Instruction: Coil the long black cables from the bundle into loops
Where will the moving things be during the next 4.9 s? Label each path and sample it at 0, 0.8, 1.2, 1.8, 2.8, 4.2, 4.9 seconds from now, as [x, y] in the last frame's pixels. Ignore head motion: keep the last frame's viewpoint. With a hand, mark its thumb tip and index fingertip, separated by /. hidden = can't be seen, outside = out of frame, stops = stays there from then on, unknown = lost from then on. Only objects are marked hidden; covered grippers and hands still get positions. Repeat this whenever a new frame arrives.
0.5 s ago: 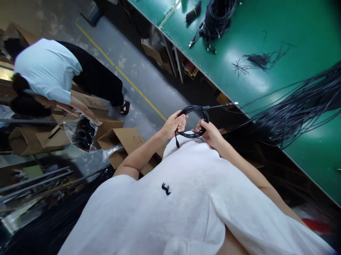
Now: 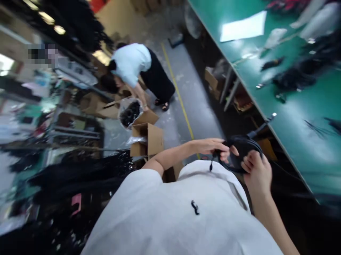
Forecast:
black cable: [240, 154] [231, 154] [260, 139] [295, 131] [311, 145] [284, 143] [275, 147]
black twist tie: hidden hidden hidden [313, 148] [287, 162] hidden hidden
left hand: [231, 147]/[233, 152] [255, 149]/[242, 155] [267, 137]/[254, 141] [301, 129]/[284, 136] [308, 148]/[289, 151] [291, 148]/[286, 150] [294, 151]/[292, 150]
right hand: [249, 149]/[251, 156] [241, 151]/[230, 143] [301, 142]/[295, 140] [317, 152]/[314, 152] [289, 164]/[281, 162] [293, 149]/[282, 146] [297, 147]/[292, 151]

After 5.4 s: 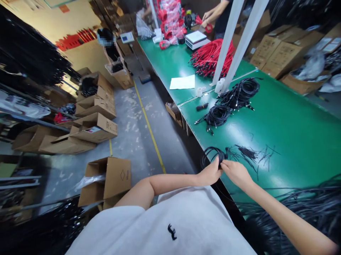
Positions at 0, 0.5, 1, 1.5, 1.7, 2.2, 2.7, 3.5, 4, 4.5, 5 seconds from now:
black cable: [213, 158] [216, 168] [213, 162] [213, 163] [216, 159] [211, 165] [207, 163] [223, 165] [224, 146] [214, 118] [216, 112]
left hand: [223, 170]/[222, 160] [217, 171]/[219, 165] [214, 168]/[217, 166] [212, 169]/[216, 161] [209, 166]/[215, 161] [213, 169]/[216, 168] [216, 171]/[218, 174] [224, 171]/[221, 173] [223, 142]/[222, 143] [213, 110]/[213, 108] [207, 111]/[212, 108]
right hand: [223, 164]/[224, 172] [219, 168]/[220, 171] [219, 165]/[218, 166] [217, 160]/[217, 165] [212, 166]/[211, 166] [216, 164]/[215, 168] [215, 164]/[214, 169] [219, 172]/[225, 177] [227, 168]/[226, 174] [220, 169]/[216, 174] [219, 206]/[218, 207]

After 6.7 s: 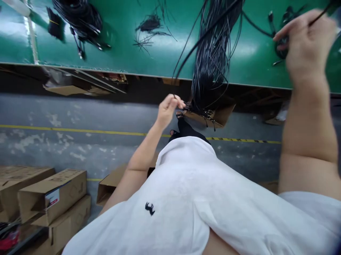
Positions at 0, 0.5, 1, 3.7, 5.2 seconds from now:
black cable: [205, 37] [201, 66] [152, 111] [157, 124] [131, 110]
left hand: [182, 104]/[183, 111] [140, 125]/[138, 128] [124, 142]/[127, 147] [145, 154]/[145, 156] [127, 100]/[137, 109]

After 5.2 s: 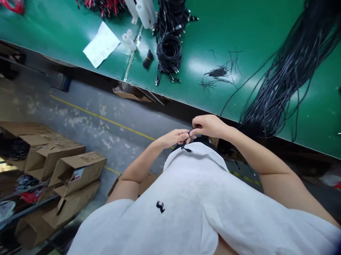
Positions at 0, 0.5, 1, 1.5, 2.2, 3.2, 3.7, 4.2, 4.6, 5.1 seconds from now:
black cable: [188, 140] [199, 129] [200, 128] [185, 108] [189, 126] [186, 110] [207, 113] [228, 98] [203, 114] [194, 122]
left hand: [192, 135]/[192, 140] [188, 125]/[195, 129] [182, 121]/[188, 127] [174, 111]/[173, 115] [183, 120]/[189, 117] [181, 107]/[184, 111] [208, 115]/[207, 122] [172, 113]/[181, 119] [199, 118]/[197, 117] [167, 108]/[175, 114]
right hand: [189, 132]/[197, 131] [216, 114]/[217, 118] [246, 78]/[242, 86] [224, 143]/[229, 147] [250, 98]/[252, 101] [228, 131]/[236, 133] [236, 104]/[240, 107] unknown

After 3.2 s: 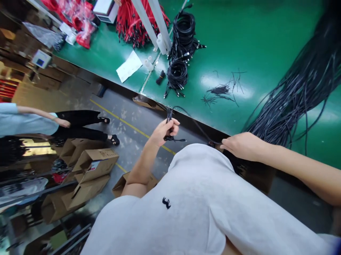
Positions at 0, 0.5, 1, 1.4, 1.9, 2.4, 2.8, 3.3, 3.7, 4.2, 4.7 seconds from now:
black cable: [173, 122] [194, 126] [194, 117] [186, 127] [184, 132] [176, 142] [159, 147] [147, 145] [178, 132] [245, 143] outside
left hand: [175, 118]/[179, 122] [198, 128]/[200, 134] [159, 124]/[167, 129] [191, 130]/[192, 129] [164, 118]/[169, 124] [168, 137]/[186, 129] [139, 144]/[159, 136] [161, 139]/[164, 135] [181, 130]/[183, 134] [228, 145]/[233, 142] [217, 144]/[214, 144]
right hand: [220, 146]/[229, 148] [231, 120]/[238, 124] unknown

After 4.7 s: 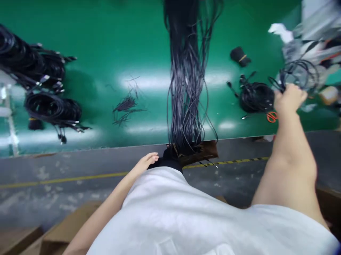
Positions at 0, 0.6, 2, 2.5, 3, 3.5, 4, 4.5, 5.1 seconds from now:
black cable: [298, 76] [259, 93] hidden hidden hidden hidden hidden hidden hidden
black cable: hidden hidden [190, 140] [129, 154] [119, 170] [123, 178] [80, 223] [91, 219] [88, 214]
left hand: [158, 157]/[159, 155] [172, 154]/[173, 151] [138, 183]/[139, 184] [110, 184]/[117, 181] [92, 200]/[94, 195] [82, 208]/[78, 203] [96, 206]/[98, 196] [98, 217]/[97, 209] [101, 219]/[106, 205]
right hand: [272, 93]/[282, 90] [208, 128]/[209, 133] unknown

